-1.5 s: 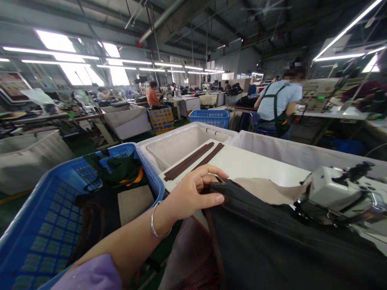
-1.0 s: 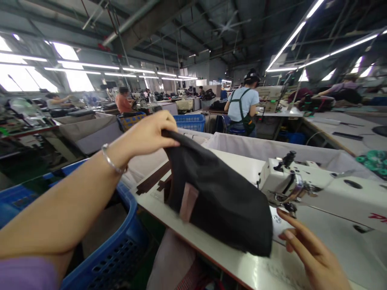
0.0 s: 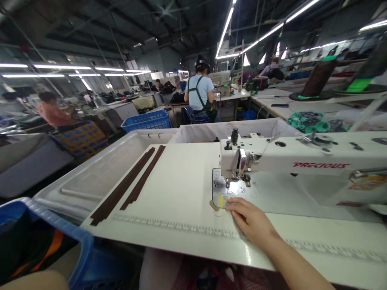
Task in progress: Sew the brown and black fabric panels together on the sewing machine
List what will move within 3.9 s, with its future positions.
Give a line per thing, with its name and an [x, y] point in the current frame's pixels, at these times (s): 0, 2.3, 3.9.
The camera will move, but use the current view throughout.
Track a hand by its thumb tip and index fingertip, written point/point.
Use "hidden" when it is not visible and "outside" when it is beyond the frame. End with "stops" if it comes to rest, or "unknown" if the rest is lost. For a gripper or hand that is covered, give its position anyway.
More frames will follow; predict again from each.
black and brown fabric panel with zippers: hidden [199, 248] [223, 257]
right hand: [236, 213]/[226, 210] [246, 212]/[238, 200] [283, 288]/[272, 280]

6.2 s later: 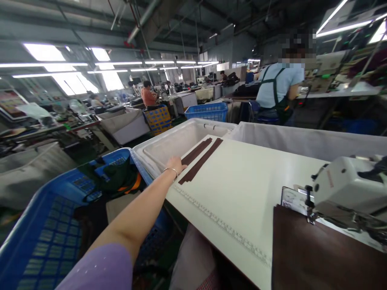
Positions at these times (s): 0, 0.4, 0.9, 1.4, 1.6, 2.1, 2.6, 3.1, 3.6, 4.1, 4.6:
black and brown fabric panel with zippers: [320, 258] hidden hidden hidden outside outside outside outside outside outside outside
bundle of brown strips: [189, 157] [197, 158] [198, 158] [192, 164] stops
single brown fabric strip: hidden hidden hidden [228, 189] [261, 226] outside [292, 288] [301, 285] [305, 283] stops
left hand: [190, 164]/[187, 160] [197, 165]/[194, 161] [199, 164]/[197, 163] [232, 191]/[228, 194] [267, 233]/[259, 238] outside [297, 250]/[313, 243] [300, 257]/[314, 249] [302, 258]/[316, 249] [302, 255]/[317, 247] [302, 251]/[320, 244]

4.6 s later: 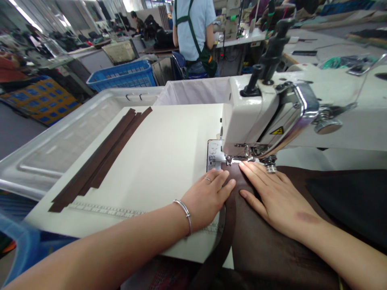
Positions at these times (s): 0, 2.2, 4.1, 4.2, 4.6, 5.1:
black and brown fabric panel with zippers: [281, 242] [310, 289] [303, 267] [298, 260] [288, 233] [268, 236]
single brown fabric strip: [229, 220] hidden outside [244, 288] [240, 245] [241, 209]
left hand: [224, 196]/[235, 182] outside [232, 255]/[243, 236] [232, 246]/[242, 229] [231, 210]/[238, 199] [229, 181]/[236, 174]
right hand: [244, 192]/[243, 166] outside unknown

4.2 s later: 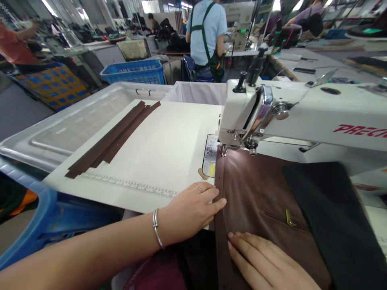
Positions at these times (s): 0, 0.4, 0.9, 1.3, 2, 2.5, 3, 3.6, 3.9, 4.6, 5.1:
black and brown fabric panel with zippers: [266, 224] [262, 205] [247, 210] [239, 208] [210, 221] [215, 223] [211, 211] [222, 225] [225, 227] [222, 230] [223, 236]
single brown fabric strip: [220, 219] [222, 200] [227, 183] [224, 180] [224, 180] [224, 180] [224, 180] [226, 179] [226, 181] [219, 184] [221, 187]
left hand: [218, 214]/[227, 203] [220, 189]/[227, 182] [222, 167]/[228, 163] [168, 248]/[169, 226] [170, 153]/[166, 156] [215, 204]/[213, 194] [203, 177]/[213, 173] [207, 176]/[214, 170] [214, 185]/[219, 181] [224, 190]/[210, 195] [225, 194]/[214, 198]

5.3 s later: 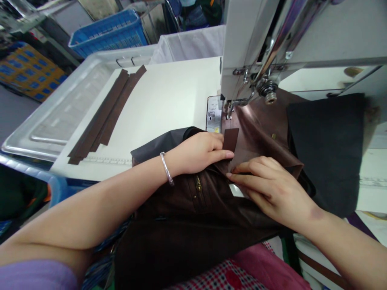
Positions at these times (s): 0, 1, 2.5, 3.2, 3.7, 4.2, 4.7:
black and brown fabric panel with zippers: [233, 200] [237, 194] [224, 163] [220, 160] stops
single brown fabric strip: [229, 141] [229, 130] [223, 108] [226, 97] [224, 95] [223, 94] [222, 98]
left hand: [234, 155]/[219, 163] [226, 173]/[233, 166] [226, 148]/[227, 133] [224, 128]/[226, 126] [224, 128]/[223, 122] [222, 127]/[225, 124] [226, 128]/[227, 126]
right hand: [245, 183]/[230, 179] [242, 188]/[234, 187] [236, 142]/[233, 134] [235, 127]/[235, 126] [235, 129]/[237, 126] [236, 126]/[235, 126] [235, 129]/[233, 125]

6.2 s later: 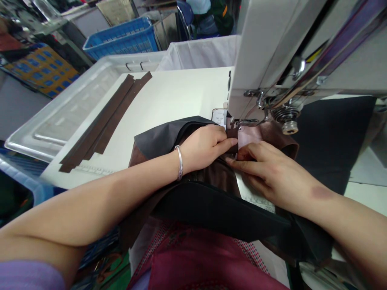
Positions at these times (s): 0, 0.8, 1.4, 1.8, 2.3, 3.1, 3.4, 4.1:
black and brown fabric panel with zippers: [221, 181] [220, 179] [221, 186] [221, 178] [221, 169] [222, 170] [221, 167] [220, 161]
single brown fabric strip: [232, 137] [231, 142] [232, 148] [230, 143] [231, 141] [231, 143] [231, 141] [232, 139]
left hand: [238, 142]/[221, 154] [236, 147]/[221, 155] [224, 169]/[231, 161] [225, 163]/[231, 156] [225, 153]/[230, 146] [226, 155]/[231, 145] [222, 150]/[232, 144] [219, 145]/[226, 141]
right hand: [244, 173]/[228, 165] [252, 170]/[234, 167] [248, 167]/[237, 160] [246, 166]/[235, 157] [247, 156]/[235, 146] [248, 155]/[236, 146] [246, 156]/[236, 144] [244, 147]/[235, 143]

